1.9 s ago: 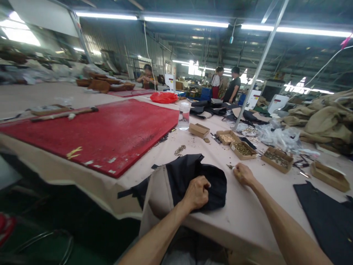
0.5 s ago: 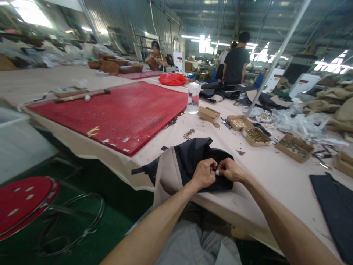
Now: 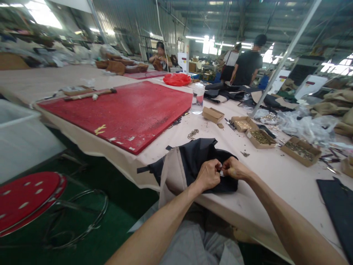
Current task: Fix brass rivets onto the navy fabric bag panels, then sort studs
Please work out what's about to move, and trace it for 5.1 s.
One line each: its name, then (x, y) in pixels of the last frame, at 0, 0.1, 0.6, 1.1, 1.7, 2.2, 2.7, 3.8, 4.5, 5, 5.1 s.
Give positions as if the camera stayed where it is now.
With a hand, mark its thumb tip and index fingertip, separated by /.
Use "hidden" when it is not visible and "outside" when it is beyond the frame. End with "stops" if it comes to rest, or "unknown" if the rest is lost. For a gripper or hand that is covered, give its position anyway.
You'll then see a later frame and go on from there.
navy and beige fabric bag: (193, 168) (194, 167) (193, 167) (192, 164) (192, 164) (192, 165) (192, 164) (190, 172) (187, 172) (190, 169) (192, 169)
brass ring clasp: hidden hidden hidden hidden hidden hidden hidden (191, 136) (208, 122) (221, 166) (220, 167)
left hand: (216, 174)/(221, 170) (215, 174)/(221, 169) (214, 173)/(219, 168) (212, 170)/(218, 165) (212, 170)/(218, 164) (212, 172)/(217, 166) (212, 171)/(217, 166) (212, 173)/(215, 167) (211, 174)/(217, 171) (221, 167)/(220, 173) (221, 167)/(220, 173)
right hand: (227, 174)/(225, 175) (227, 174)/(225, 174) (226, 173)/(224, 171) (223, 172)/(223, 168) (222, 173)/(224, 167) (226, 180)/(219, 176) (225, 178)/(220, 175) (193, 139)/(193, 139) (208, 128)/(208, 126) (225, 171)/(220, 168) (226, 172)/(220, 169)

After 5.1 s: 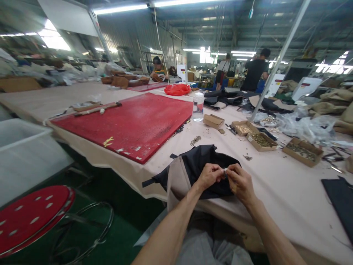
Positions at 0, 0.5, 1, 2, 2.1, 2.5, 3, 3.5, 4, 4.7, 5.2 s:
brass ring clasp: (224, 171) (229, 173) (228, 173) (217, 168) (218, 167) (219, 168) (224, 174) (226, 178) stops
left hand: (225, 170)/(225, 176) (227, 171)/(225, 174) (228, 171)/(227, 175) (215, 165)/(216, 167) (216, 165)/(216, 167) (219, 166)/(218, 168) (224, 175)/(222, 177) (226, 178)/(224, 179) (224, 179)/(223, 178) stops
right hand: (230, 175)/(224, 172) (233, 173)/(232, 170) (231, 173)/(230, 171) (224, 177)/(222, 174) (223, 177)/(221, 172) (225, 176)/(222, 174) (230, 178)/(225, 174) (230, 181)/(227, 179) (231, 184)/(227, 178) (232, 184)/(228, 183) (229, 184)/(227, 183)

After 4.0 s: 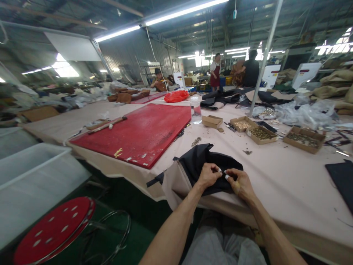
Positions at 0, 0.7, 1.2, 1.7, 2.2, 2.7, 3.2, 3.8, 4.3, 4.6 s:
right hand: (229, 178)/(225, 173) (229, 178)/(226, 177) (227, 178)/(226, 178) (226, 178)/(225, 181) (227, 178)/(226, 181) (227, 178)/(225, 180) (225, 177)/(224, 179) (225, 177)/(223, 177) (223, 177)/(221, 174) (224, 174)/(225, 176)

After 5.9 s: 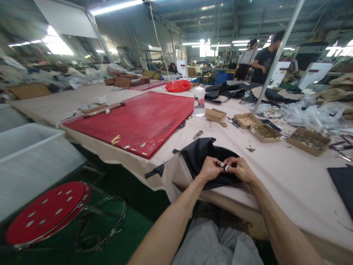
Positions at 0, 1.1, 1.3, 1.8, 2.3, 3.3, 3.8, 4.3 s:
navy and beige fabric bag: (196, 166) (195, 167) (195, 166) (193, 166) (194, 162) (189, 163) stops
brass ring clasp: (224, 166) (218, 163) stops
left hand: (224, 171)/(224, 168) (218, 162)/(217, 161) (216, 161)/(215, 159) (217, 167)/(217, 163) (218, 166)/(216, 163) (212, 163)/(215, 163) (208, 162)/(211, 160) (208, 163)/(212, 161)
right hand: (228, 169)/(230, 171) (222, 168)/(221, 165) (223, 168)/(221, 164) (224, 168)/(222, 165) (225, 166)/(224, 166) (256, 144)/(252, 142) (253, 147)/(250, 147) (253, 148)/(252, 149)

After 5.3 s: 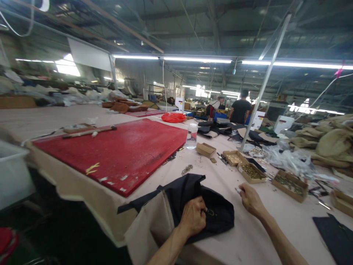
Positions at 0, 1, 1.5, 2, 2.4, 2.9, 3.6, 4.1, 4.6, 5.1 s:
navy and beige fabric bag: (179, 210) (179, 212) (180, 213) (182, 214) (181, 213) (180, 211) (182, 211) (180, 212) (186, 209) (190, 204)
brass ring clasp: (211, 213) hidden hidden hidden hidden hidden (214, 214) (215, 218) (218, 215) hidden
small brass zipper slider: (238, 189) (206, 210) (208, 211) (209, 210) (208, 209) (207, 208) hidden hidden hidden hidden
left hand: (199, 213)/(205, 211) (199, 213)/(203, 210) (203, 214)/(206, 211) (202, 212)/(205, 210) (201, 208)/(203, 206) (200, 205)/(203, 203) (207, 216)/(210, 212) (208, 223)/(204, 216) (209, 219)/(212, 214) (213, 213)/(227, 186)
right hand: (240, 193)/(239, 193) (212, 213)/(208, 212) (214, 213)/(210, 211) (215, 213)/(212, 212) (212, 210)/(213, 209) (211, 209)/(213, 208) (222, 228)/(218, 217) (223, 230)/(221, 219) stops

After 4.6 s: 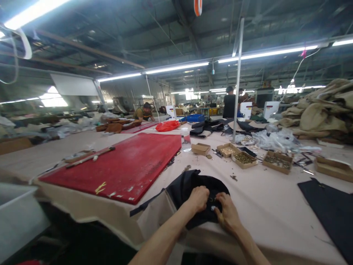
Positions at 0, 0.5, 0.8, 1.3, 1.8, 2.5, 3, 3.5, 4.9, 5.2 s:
navy and beige fabric bag: (185, 200) (188, 195) (187, 201) (177, 210) (176, 189) (200, 209) (196, 203) (189, 202) (202, 216) (200, 211)
left hand: (205, 204)/(207, 199) (209, 199)/(217, 175) (210, 204)/(210, 185) (196, 177)/(191, 169) (185, 141)/(180, 135) (180, 213)/(181, 190) (220, 221)/(209, 174) (192, 191)/(194, 184) (205, 217)/(211, 209) (195, 211)/(199, 201)
right hand: (218, 209)/(215, 201) (219, 208)/(215, 200) (227, 204)/(225, 197) (231, 208)/(230, 208) (207, 220)/(211, 205) (220, 184)/(214, 179) (213, 187)/(202, 178) (205, 189)/(198, 183) (226, 223)/(222, 203) (227, 228)/(222, 205)

